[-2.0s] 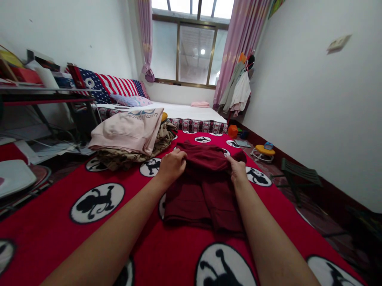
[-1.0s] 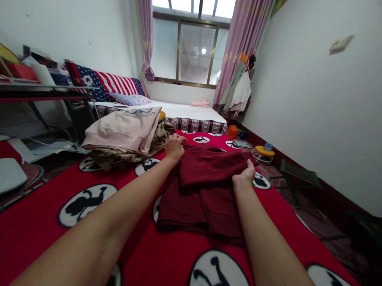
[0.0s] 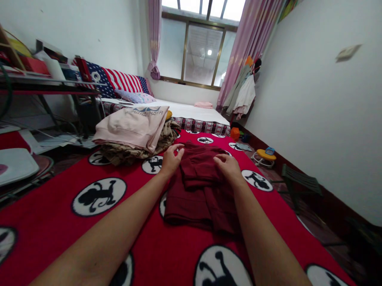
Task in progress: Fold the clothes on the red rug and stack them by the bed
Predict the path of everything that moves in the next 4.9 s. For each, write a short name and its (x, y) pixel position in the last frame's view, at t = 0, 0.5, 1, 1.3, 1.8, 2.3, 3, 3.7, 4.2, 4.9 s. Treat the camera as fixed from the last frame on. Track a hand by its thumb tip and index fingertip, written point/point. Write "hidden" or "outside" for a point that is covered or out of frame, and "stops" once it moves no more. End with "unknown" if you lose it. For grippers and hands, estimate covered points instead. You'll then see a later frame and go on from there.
maroon garment: (201, 187) (200, 187) (208, 192) (208, 198) (205, 195) (206, 192) (203, 186) (203, 184) (201, 185) (201, 195)
left hand: (183, 148)/(184, 146) (205, 178)/(205, 167) stops
right hand: (212, 157)/(213, 157) (208, 171)/(208, 166) (228, 153)/(229, 151) (227, 152)/(227, 151) (221, 151)/(220, 149) (204, 156)/(206, 152) (210, 151)/(211, 148) (203, 163)/(207, 150) (247, 222)/(230, 212) (234, 240)/(220, 226)

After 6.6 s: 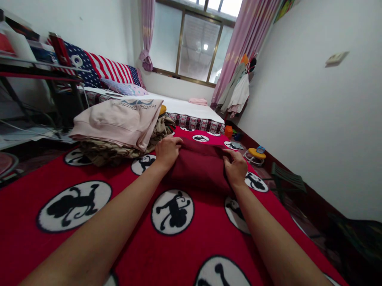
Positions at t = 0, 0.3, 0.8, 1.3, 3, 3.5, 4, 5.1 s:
maroon garment: (200, 165) (204, 176) (200, 172) (195, 173) hidden (217, 143) (216, 144) (223, 147)
left hand: (180, 148)/(182, 146) (207, 167)/(205, 166) (200, 172)/(198, 163) (179, 163)/(177, 155) (168, 153)/(169, 153) (170, 156)/(172, 155) (172, 159)/(174, 158) (171, 161)/(175, 159)
right hand: (224, 159)/(222, 153) (220, 160)/(219, 153) (202, 169)/(202, 160) (210, 168)/(215, 161) unknown

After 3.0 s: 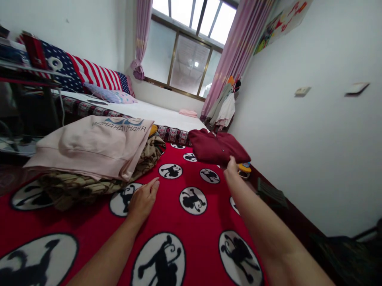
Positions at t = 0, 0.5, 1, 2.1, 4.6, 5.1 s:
maroon garment: hidden (210, 168) (208, 166) (216, 173) stops
pale pink sweatshirt: (95, 146) (95, 146) (95, 146) (95, 146) (119, 225) (110, 234)
left hand: (157, 182)/(158, 179) (159, 185)/(161, 182) (161, 188)/(163, 186) (160, 191)/(164, 188) (141, 220)/(144, 212) outside/(38, 270)

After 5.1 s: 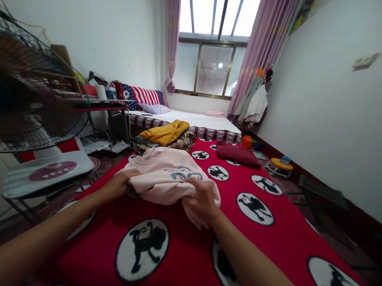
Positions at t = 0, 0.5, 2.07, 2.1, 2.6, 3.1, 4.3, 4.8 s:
pale pink sweatshirt: (170, 176) (189, 173) (203, 162) (203, 164) (207, 168) (210, 182) (203, 202) (203, 204)
left hand: (140, 188)/(147, 181) (180, 133)/(181, 125) (188, 178)/(187, 167) (189, 180)/(187, 168) (187, 177)/(186, 167) (183, 191)/(182, 190) (158, 169)/(164, 162) (156, 178)/(161, 171)

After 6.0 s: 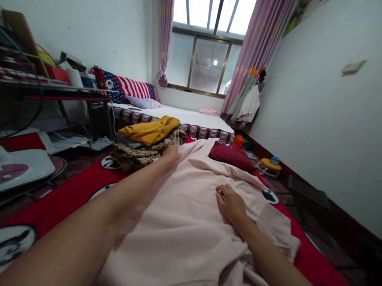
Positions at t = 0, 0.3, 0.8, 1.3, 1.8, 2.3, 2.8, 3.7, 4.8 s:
pale pink sweatshirt: (194, 211) (195, 212) (191, 215) (193, 213) (194, 214) (183, 208) stops
left hand: (180, 154)/(180, 146) (179, 146)/(181, 143) (176, 157)/(179, 151) (187, 169)/(190, 159) (189, 170)/(188, 162) (155, 162)/(162, 158) (146, 166)/(146, 155) (122, 160)/(136, 152) (171, 167)/(172, 155)
right hand: (219, 192)/(216, 191) (220, 193)/(217, 191) (231, 187)/(241, 172) (231, 158)/(240, 152) (208, 170)/(212, 164) (208, 170)/(212, 164) (209, 170)/(212, 165) (209, 170)/(212, 165) (206, 161)/(208, 154)

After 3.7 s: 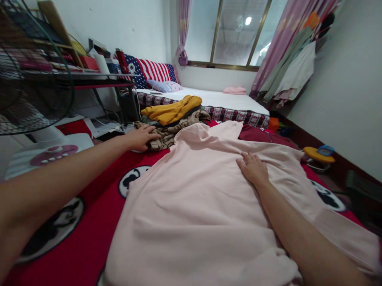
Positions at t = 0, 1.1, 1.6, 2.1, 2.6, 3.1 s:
pale pink sweatshirt: (209, 199) (208, 198) (204, 201) (211, 208) (215, 203) (216, 184)
left hand: (147, 144)/(160, 136) (194, 153)/(195, 140) (195, 153)/(194, 143) (194, 162)/(194, 151) (162, 275)/(195, 220) unknown
right hand: (239, 159)/(242, 153) (235, 149)/(238, 140) (231, 149)/(232, 140) (282, 220)/(268, 199) (335, 192)/(340, 196) (310, 219)/(303, 201)

